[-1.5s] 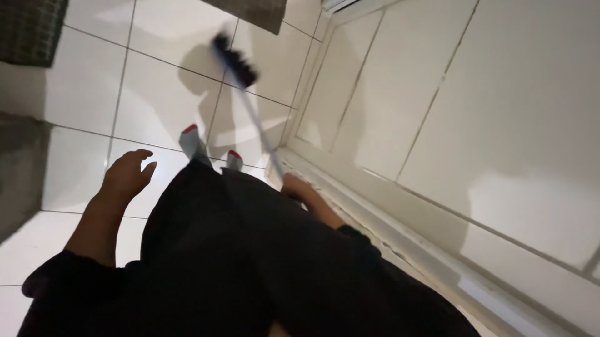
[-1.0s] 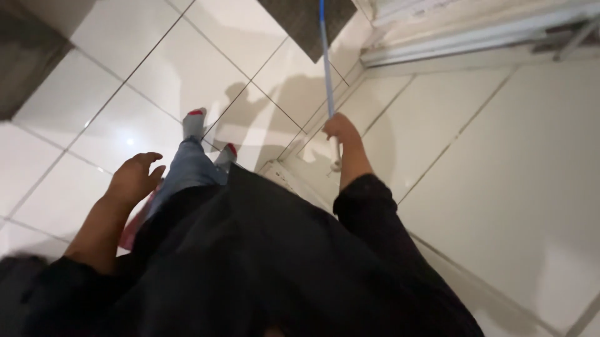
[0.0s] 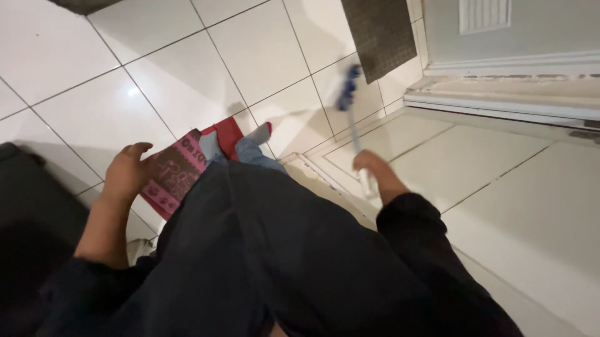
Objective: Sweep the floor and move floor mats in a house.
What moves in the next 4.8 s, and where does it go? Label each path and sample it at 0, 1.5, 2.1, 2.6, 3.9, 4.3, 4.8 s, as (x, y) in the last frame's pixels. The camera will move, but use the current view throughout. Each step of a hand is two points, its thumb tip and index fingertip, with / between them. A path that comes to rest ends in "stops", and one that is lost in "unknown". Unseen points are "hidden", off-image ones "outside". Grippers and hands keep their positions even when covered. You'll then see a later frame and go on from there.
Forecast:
blue broom with black bristles: (353, 129) (431, 23) outside outside outside outside outside
left hand: (154, 157)/(147, 146) (318, 72)/(312, 61) outside outside outside outside outside
right hand: (345, 174)/(350, 174) (426, 75)/(429, 78) (448, 58)/(449, 53) (435, 3)/(434, 4) outside outside outside

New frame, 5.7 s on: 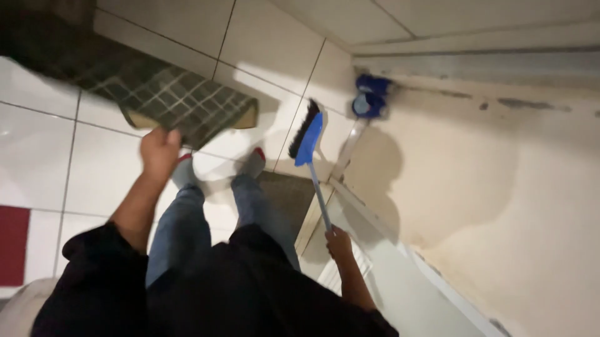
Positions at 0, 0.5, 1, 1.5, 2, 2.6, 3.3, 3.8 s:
blue broom with black bristles: (320, 197) (303, 206) (339, 214) (328, 174) (276, 160) (332, 184) (191, 114) (189, 98)
dark green grid-patterned mat: (145, 86) (151, 151) (164, 160) (135, 201) (76, 213) (54, 200) (9, 248) outside
left hand: (171, 127)/(172, 131) (143, 167)/(151, 170) (168, 214)/(177, 216) (138, 240)/(144, 243) (93, 261)/(104, 260) (74, 251)/(89, 255) (38, 291)/(57, 290) (9, 305)/(31, 304)
right hand: (326, 228)/(327, 223) (315, 252)/(317, 255) (336, 280)/(336, 278) (316, 194)/(318, 205) (274, 203)/(278, 203) (325, 234)/(329, 237) (217, 160)/(220, 160) (221, 146)/(223, 140)

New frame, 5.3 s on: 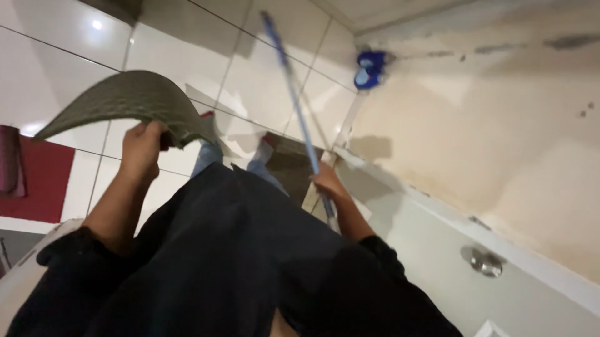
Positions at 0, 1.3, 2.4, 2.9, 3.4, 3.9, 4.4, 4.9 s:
blue broom with black bristles: (298, 112) (368, 125) (334, 167) (276, 171) (271, 148) (217, 116) (259, 47) (233, 31)
dark green grid-patterned mat: (131, 101) (283, 59) stops
left hand: (160, 123)/(167, 128) (263, 125)/(258, 124) (260, 161)/(260, 154) (182, 178)/(184, 171) (126, 194)/(127, 185) (89, 196)/(90, 188) (135, 168)/(137, 162) (179, 167)/(175, 160)
right hand: (310, 176)/(314, 169) (361, 158)/(363, 155) (351, 224)/(345, 216) (287, 205)/(283, 197) (286, 192)/(285, 172) (251, 163)/(251, 144) (287, 82)/(284, 76) (294, 64)/(278, 47)

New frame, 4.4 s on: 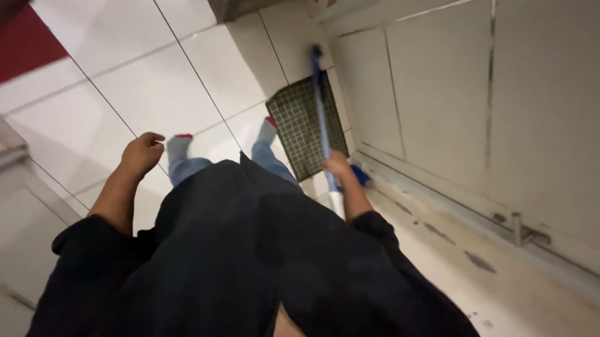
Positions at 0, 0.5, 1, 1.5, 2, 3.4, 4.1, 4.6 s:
blue broom with black bristles: (322, 126) (320, 110) (256, 113) (308, 189) (227, 142) (238, 69) outside outside
left hand: (159, 145)/(162, 139) (202, 172)/(200, 162) (179, 192)/(179, 179) (90, 178)/(94, 166) (89, 192)/(93, 178) (129, 169)/(125, 158) (143, 180)/(137, 170) (139, 183)/(132, 172)
right hand: (324, 163)/(324, 157) (345, 163)/(340, 142) (281, 157)/(275, 143) (328, 247)/(333, 251) (249, 182)/(256, 194) (288, 119)/(294, 110) (273, 67)/(272, 53) (212, 22)/(216, 30)

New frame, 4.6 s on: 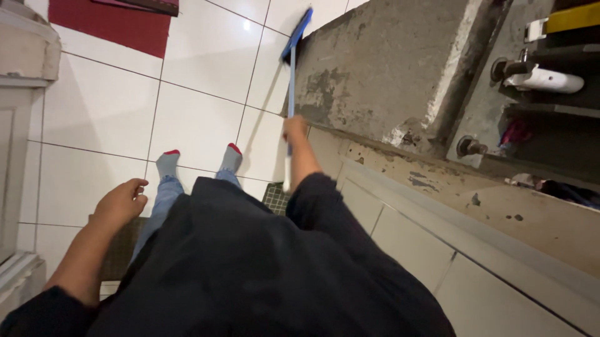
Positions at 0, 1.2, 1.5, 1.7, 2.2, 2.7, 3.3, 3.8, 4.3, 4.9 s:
blue broom with black bristles: (292, 89) (273, 99) (265, 94) (184, 106) (249, 15) (272, 11) (236, 21) (213, 21) (203, 0) outside
left hand: (145, 198)/(145, 183) (139, 193)/(139, 179) (123, 176)/(125, 162) (90, 135)/(96, 121) (18, 45)/(29, 32) outside outside outside outside outside
right hand: (286, 123)/(284, 128) (299, 127)/(300, 125) (294, 139)/(290, 124) (234, 152)/(226, 127) (258, 69)/(260, 63) (288, 56)/(288, 52) (260, 62)/(259, 58) (224, 59)/(228, 61) (211, 41)/(216, 45) (192, 20)/(194, 26)

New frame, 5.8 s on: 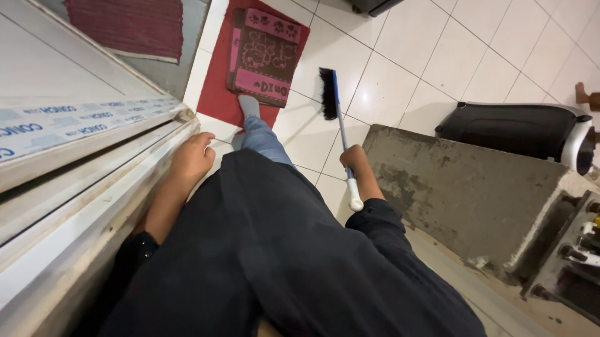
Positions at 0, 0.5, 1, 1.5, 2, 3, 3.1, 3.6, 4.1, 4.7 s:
blue broom with black bristles: (343, 136) (343, 133) (345, 135) (351, 139) (351, 135) (368, 161) (367, 161) (354, 172) (346, 173) (353, 174)
left hand: (208, 148)/(212, 136) (204, 146)/(208, 135) (203, 145)/(207, 133) (205, 146)/(207, 133) (210, 140)/(212, 129) (316, 139)/(320, 130) (318, 144)/(322, 135) (314, 149)/(318, 140) (290, 145)/(296, 134) (291, 141)/(296, 130)
right hand: (345, 157)/(344, 160) (345, 156)/(345, 158) (346, 159)/(347, 162) (350, 160)/(349, 161) (353, 169)/(353, 159) (368, 196)/(371, 187) (367, 197)/(371, 188) (357, 204)/(359, 196) (348, 204)/(347, 194) (352, 203)/(351, 198)

